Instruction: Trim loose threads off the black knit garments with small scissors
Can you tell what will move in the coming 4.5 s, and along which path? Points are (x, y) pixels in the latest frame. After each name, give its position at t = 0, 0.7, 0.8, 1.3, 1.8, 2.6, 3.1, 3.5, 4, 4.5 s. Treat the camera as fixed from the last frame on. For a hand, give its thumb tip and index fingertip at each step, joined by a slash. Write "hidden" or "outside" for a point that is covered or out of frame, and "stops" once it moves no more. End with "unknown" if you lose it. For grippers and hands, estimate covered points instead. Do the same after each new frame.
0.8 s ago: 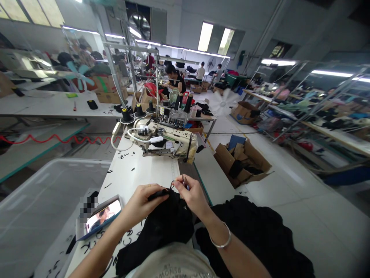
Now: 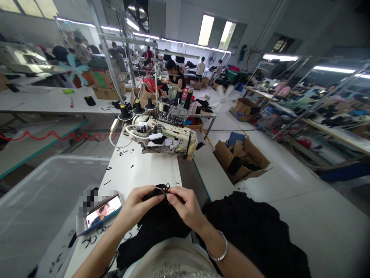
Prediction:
small thread scissors: (172, 193) outside outside (209, 210) (203, 179) (197, 184) hidden hidden hidden hidden
black knit garment: (161, 207) (299, 228) (303, 232) hidden hidden hidden hidden hidden hidden hidden
black knit garment: (148, 237) (148, 237) (148, 237) (187, 210) (175, 198) (169, 225) (155, 247) (141, 247) (75, 262) outside
left hand: (164, 195)/(165, 199) (177, 190)/(177, 192) (172, 201)/(172, 198) (166, 199)/(170, 195) (151, 186)/(156, 182) (170, 185)/(168, 184) (172, 207)/(173, 196) (153, 211)/(156, 203) (135, 237)/(145, 223) (109, 234)/(119, 216)
right hand: (168, 195)/(163, 195) (341, 254)/(351, 262) (350, 254)/outside (203, 206)/(203, 199) (194, 177)/(200, 186) (187, 180)/(184, 182) (178, 201)/(173, 193) (185, 200)/(180, 195) (150, 241)/(144, 233) (127, 247)/(126, 228)

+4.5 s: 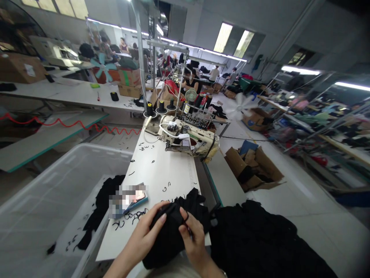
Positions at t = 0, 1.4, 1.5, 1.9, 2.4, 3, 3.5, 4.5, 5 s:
small thread scissors: hidden (233, 192) (234, 192) (235, 198) (232, 193) (220, 190) (226, 193) (242, 212) (243, 186)
black knit garment: (168, 232) (213, 208) (213, 207) (210, 200) (210, 205) (208, 208) (211, 210) hidden hidden
black knit garment: (198, 208) (198, 208) (198, 208) (198, 208) hidden hidden hidden (194, 213) (225, 182)
left hand: (162, 216)/(167, 202) (212, 197)/(213, 198) (212, 194)/(211, 193) (211, 187)/(203, 188) (212, 194)/(213, 194) (206, 191)/(210, 189) (214, 195)/(217, 197) (201, 202)/(199, 203) (189, 183)/(187, 175)
right hand: (182, 229)/(181, 212) (224, 188)/(218, 191) (223, 186)/(218, 188) (222, 188)/(219, 179) (221, 187)/(216, 179) (223, 192)/(219, 191) (222, 192)/(219, 194) (239, 207)/(239, 209) (232, 181)/(231, 183)

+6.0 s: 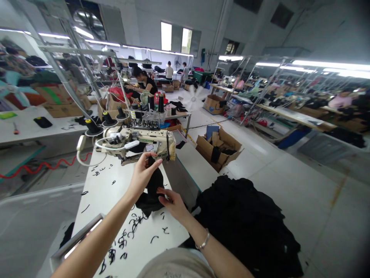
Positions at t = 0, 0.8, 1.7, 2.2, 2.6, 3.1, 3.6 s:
small thread scissors: (188, 174) (179, 189) (179, 183) (189, 182) (182, 187) (167, 190) (166, 190)
black knit garment: (152, 192) (159, 195) (162, 202) (156, 215) (155, 219) (152, 218) (152, 219)
left hand: (162, 160)/(157, 157) (156, 181)/(152, 166) (166, 188)/(167, 186) (164, 193)/(162, 197) (168, 199)/(164, 203) (159, 192)/(161, 192) (164, 195)/(165, 196)
right hand: (158, 198)/(156, 191) (178, 180)/(167, 170) (170, 181)/(168, 166) (178, 182)/(177, 176) (170, 187)/(170, 192) (170, 192)/(161, 189) (171, 189)/(164, 191)

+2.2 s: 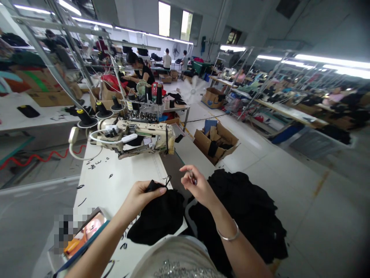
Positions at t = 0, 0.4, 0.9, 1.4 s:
small thread scissors: (193, 178) (185, 184) (170, 187) (168, 187)
left hand: (167, 189)/(164, 194) (170, 196)/(167, 200) (161, 189)/(163, 189) (166, 192)/(168, 193)
right hand: (181, 179)/(179, 172) (172, 184)/(172, 189) (173, 189)/(164, 186) (174, 186)/(166, 189)

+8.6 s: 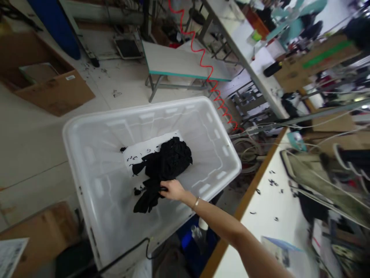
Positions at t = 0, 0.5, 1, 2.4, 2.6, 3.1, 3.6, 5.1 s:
black knit garment: (149, 195) hidden hidden outside outside outside outside outside

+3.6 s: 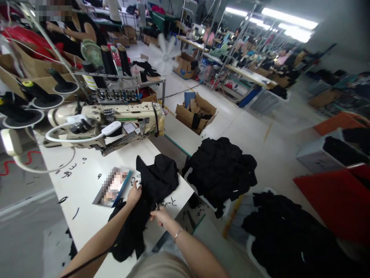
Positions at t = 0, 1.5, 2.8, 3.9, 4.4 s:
small thread scissors: (157, 208) (142, 194) (150, 219) (140, 227) (139, 233)
black knit garment: (130, 226) (129, 226) (118, 248) (120, 254) (119, 254)
left hand: (142, 185)/(140, 183) (139, 188)/(138, 190) (132, 234)/(138, 233) (123, 247)/(126, 251) (130, 243)/(133, 246)
right hand: (151, 210)/(151, 212) (140, 188)/(139, 192) (148, 213)/(147, 219) (134, 221)/(132, 226) (136, 230)/(137, 234)

